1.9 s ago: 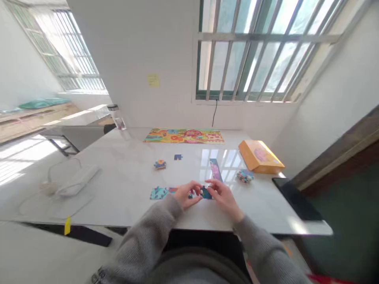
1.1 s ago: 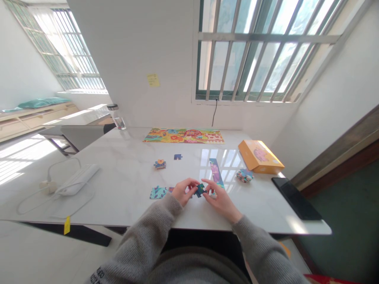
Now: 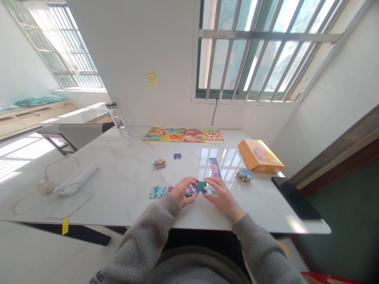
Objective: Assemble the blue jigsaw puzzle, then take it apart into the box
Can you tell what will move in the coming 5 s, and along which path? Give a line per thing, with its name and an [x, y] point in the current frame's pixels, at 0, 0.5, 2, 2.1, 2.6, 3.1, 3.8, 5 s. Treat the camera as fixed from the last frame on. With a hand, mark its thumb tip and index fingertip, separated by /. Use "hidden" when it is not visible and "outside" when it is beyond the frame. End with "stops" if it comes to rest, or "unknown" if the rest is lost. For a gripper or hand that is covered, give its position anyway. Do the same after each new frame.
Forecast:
teal-blue jigsaw piece: [202, 187] [201, 177] [195, 158] stops
blue and orange jigsaw piece: [159, 162] [159, 162] [159, 162] [159, 162] [188, 170] [197, 171] [198, 170] [190, 173]
left hand: [195, 194]/[197, 187] [191, 189]/[195, 184] [156, 167]/[158, 164] [156, 168]/[157, 164] [184, 176]/[187, 166] [191, 174]/[195, 170] [192, 171]/[197, 167] [187, 176]/[189, 175]
right hand: [205, 194]/[203, 181] [206, 181]/[203, 176] [209, 173]/[204, 168] [209, 172]/[204, 168] [200, 170]/[195, 166] [200, 170]/[197, 162] [201, 169]/[203, 171] [204, 173]/[200, 172]

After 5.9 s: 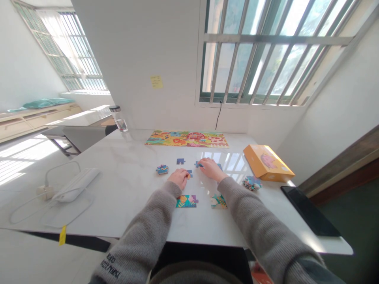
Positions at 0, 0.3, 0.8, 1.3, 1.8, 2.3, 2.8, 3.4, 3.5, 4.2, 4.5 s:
teal-blue jigsaw piece: [198, 164] [199, 165] [196, 172] [197, 172] [200, 167] [201, 164] stops
blue and orange jigsaw piece: [188, 174] [188, 173] [191, 172] [191, 173] [193, 167] [194, 164] stops
left hand: [185, 178]/[189, 177] [186, 180]/[191, 176] [186, 179]/[191, 175] [187, 179]/[192, 173] [186, 180]/[190, 172] [187, 182]/[190, 174] [188, 181]/[191, 174] [175, 173]/[179, 170] [163, 171]/[167, 166] [158, 174]/[158, 171] [161, 177]/[161, 171]
right hand: [201, 168]/[198, 165] [202, 169]/[198, 164] [199, 176]/[194, 173] [199, 179]/[193, 176] [197, 179]/[193, 172] [201, 174]/[195, 169] [205, 180]/[200, 175] [208, 186]/[201, 180] stops

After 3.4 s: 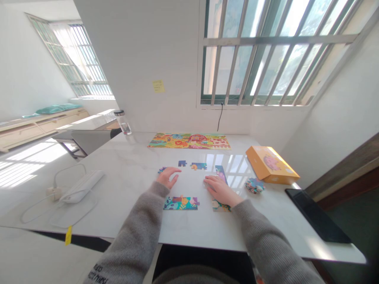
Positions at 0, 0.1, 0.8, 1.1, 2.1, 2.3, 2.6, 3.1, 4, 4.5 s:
blue jigsaw piece with dark multicolored pattern: [162, 170] [165, 170] [165, 171] [168, 172] [207, 183] [206, 181] [203, 181] [204, 180] [205, 183] [217, 170]
left hand: [176, 175]/[180, 172] [165, 173]/[168, 168] [160, 176]/[160, 173] [163, 179]/[163, 174] [200, 189]/[203, 185] [200, 184]/[202, 179] [202, 182]/[199, 175] [203, 186]/[202, 175] [201, 187]/[202, 181] [196, 185]/[198, 176]
right hand: [210, 188]/[203, 182] [210, 188]/[203, 182] [209, 187]/[203, 181] [209, 187]/[203, 182] [208, 178]/[205, 177] [209, 177]/[209, 176] [206, 180]/[207, 177] [207, 180]/[209, 178] [208, 187]/[203, 180] [220, 174]/[216, 169]

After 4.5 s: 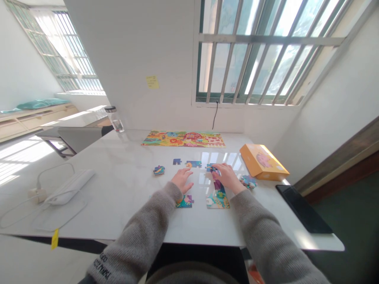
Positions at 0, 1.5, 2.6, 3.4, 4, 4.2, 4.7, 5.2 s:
blue jigsaw piece with dark multicolored pattern: [211, 168] [198, 165] [198, 165] [199, 164] [201, 164] [201, 164] [200, 179] [199, 180]
left hand: [191, 183]/[193, 174] [183, 171]/[185, 163] [188, 175]/[189, 168] [189, 175]/[189, 168] [193, 177]/[194, 168] [193, 177]/[195, 168] [190, 176]/[194, 169] [166, 170]/[170, 163]
right hand: [214, 172]/[211, 167] [199, 168]/[196, 164] [201, 167]/[197, 165] [205, 167]/[199, 163] [204, 167]/[199, 160] [205, 168]/[200, 162] [204, 183]/[198, 177] [205, 183]/[199, 178]

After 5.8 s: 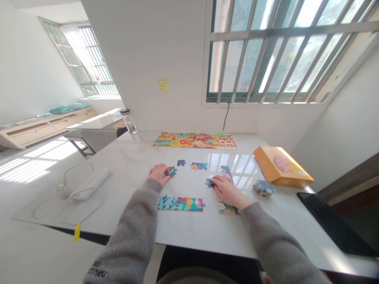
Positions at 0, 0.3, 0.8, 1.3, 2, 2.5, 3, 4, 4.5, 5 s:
blue jigsaw piece with teal and yellow pattern: [171, 171] [187, 171] [211, 175] [214, 181] [212, 180] [211, 180] [212, 167] [204, 166] stops
left hand: [168, 176]/[168, 174] [184, 177]/[183, 173] [209, 182]/[208, 174] [208, 186]/[212, 181] [208, 187]/[212, 181] [207, 184]/[209, 178] [197, 180]/[196, 171] [195, 178]/[194, 170] stops
right hand: [216, 187]/[209, 181] [220, 185]/[210, 180] [214, 176]/[214, 171] [218, 178]/[215, 170] [216, 178]/[214, 177] [213, 185]/[210, 176] [215, 170]/[210, 166] [209, 170]/[202, 169] [215, 175]/[212, 170] [216, 187]/[209, 180]

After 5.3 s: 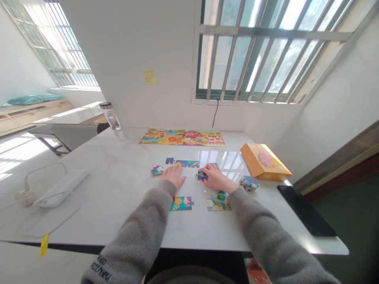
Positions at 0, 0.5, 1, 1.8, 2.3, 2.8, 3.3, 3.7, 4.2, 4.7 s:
blue jigsaw piece with dark multicolored pattern: [202, 176] [202, 164] [201, 164] [201, 164] [202, 166] [205, 167] stops
left hand: [183, 177]/[182, 168] [183, 177]/[182, 169] [183, 177]/[182, 169] [182, 176]/[180, 168] [182, 174]/[181, 170] [183, 176]/[184, 172] [198, 170]/[200, 166] [203, 170]/[203, 167] [203, 169]/[203, 166] [205, 169]/[208, 167]
right hand: [205, 179]/[199, 171] [206, 167]/[200, 162] [205, 165]/[198, 163] [216, 167]/[206, 160] [213, 168]/[205, 164] [220, 172]/[212, 167] [217, 171]/[211, 168] stops

